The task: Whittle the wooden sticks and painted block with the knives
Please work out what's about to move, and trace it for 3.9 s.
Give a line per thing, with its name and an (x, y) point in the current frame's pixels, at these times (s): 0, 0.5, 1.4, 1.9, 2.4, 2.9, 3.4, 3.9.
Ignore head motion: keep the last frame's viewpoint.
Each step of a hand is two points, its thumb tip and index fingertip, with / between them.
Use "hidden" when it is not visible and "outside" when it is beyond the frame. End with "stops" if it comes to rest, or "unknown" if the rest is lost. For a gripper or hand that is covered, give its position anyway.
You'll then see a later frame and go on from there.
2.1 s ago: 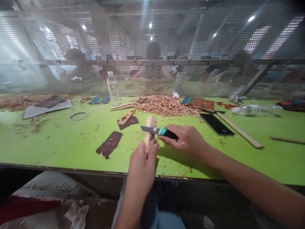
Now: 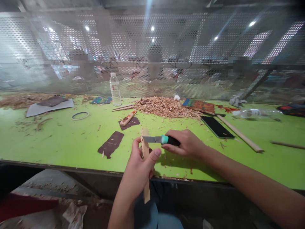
carved light wooden block: (145, 165) (147, 166) (149, 170) (148, 171) (147, 171) (148, 168) (149, 170) (149, 172)
knife with black and teal handle: (163, 140) (161, 146) (163, 140) (161, 148) (160, 146) (162, 131) (165, 135) (164, 141)
left hand: (160, 146)/(150, 141) (163, 146)/(157, 147) (161, 145)/(156, 148) (164, 146)/(157, 150) (160, 143)/(158, 155) (154, 138)/(151, 152) (166, 147)/(155, 149) (164, 152)/(153, 150)
right hand: (162, 147)/(167, 144) (161, 153)/(165, 147) (161, 147)/(166, 144) (162, 155)/(168, 152) (160, 153)/(166, 149) (162, 137)/(170, 139) (163, 142)/(172, 142) (162, 149)/(167, 147)

